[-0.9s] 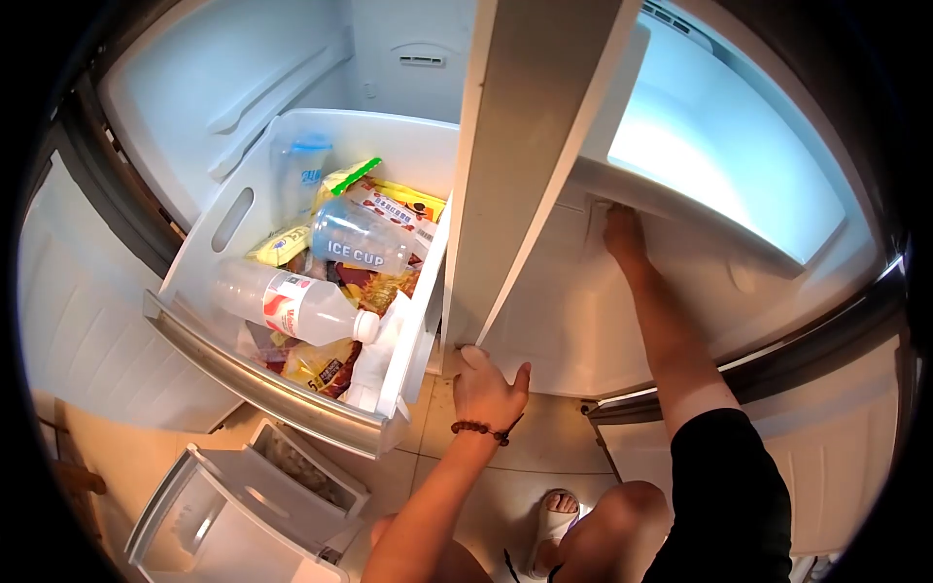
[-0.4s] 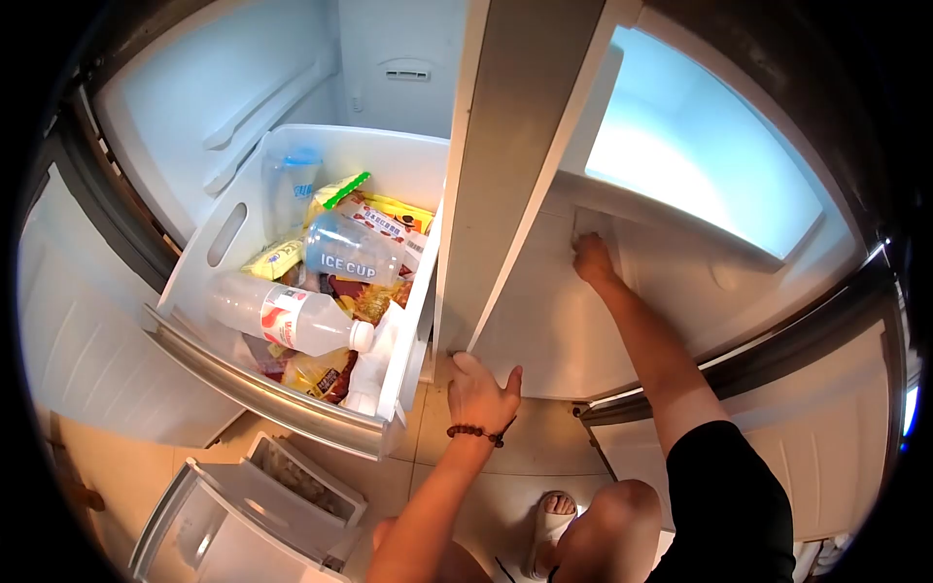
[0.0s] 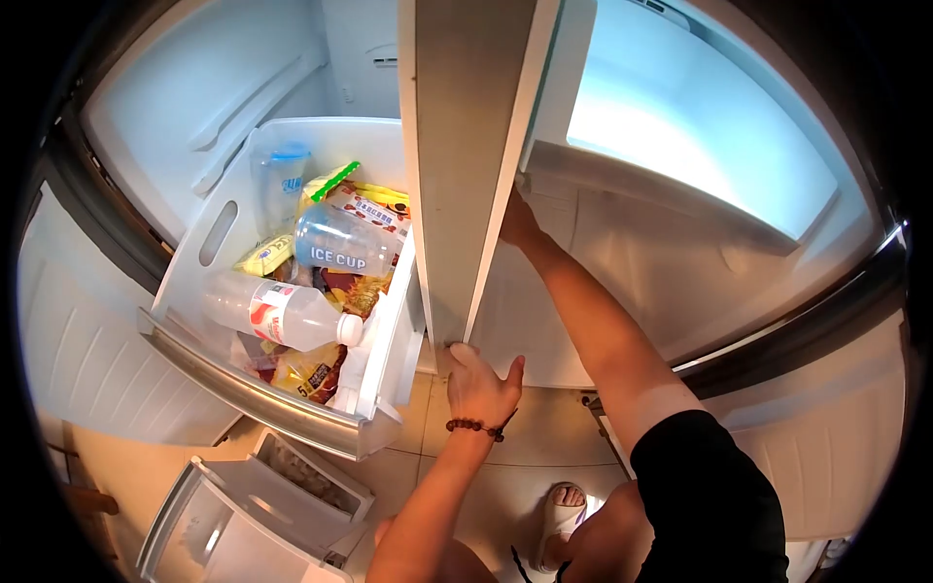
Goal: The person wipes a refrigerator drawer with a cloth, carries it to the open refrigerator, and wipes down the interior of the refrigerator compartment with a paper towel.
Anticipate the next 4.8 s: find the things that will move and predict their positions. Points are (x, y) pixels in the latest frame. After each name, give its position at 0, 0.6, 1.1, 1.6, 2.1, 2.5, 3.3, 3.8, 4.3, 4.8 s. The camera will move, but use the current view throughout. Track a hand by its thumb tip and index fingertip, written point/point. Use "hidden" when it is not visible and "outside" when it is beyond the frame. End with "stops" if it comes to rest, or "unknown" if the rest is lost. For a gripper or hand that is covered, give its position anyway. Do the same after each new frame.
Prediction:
crumpled white paper towel: hidden (493, 224) (544, 323) (488, 342) (549, 337) (569, 306) (487, 363) (577, 365) (485, 352) (473, 358)
left hand: (517, 358)/(473, 349) (521, 358)/(473, 350) (496, 371)/(471, 351) (492, 409)/(479, 387) (497, 414)/(478, 392) (504, 410)/(487, 380) (495, 406)/(484, 377) (488, 408)/(474, 383) (494, 398)/(484, 361) (485, 392)/(470, 357)
right hand: (495, 207)/(488, 178) (490, 224)/(485, 217) (546, 339)/(539, 330) (487, 365)/(487, 342) (531, 361)/(543, 336) (541, 328)/(561, 305) (487, 400)/(499, 368) (548, 391)/(571, 369) (499, 356)/(486, 336) (487, 386)/(476, 370)

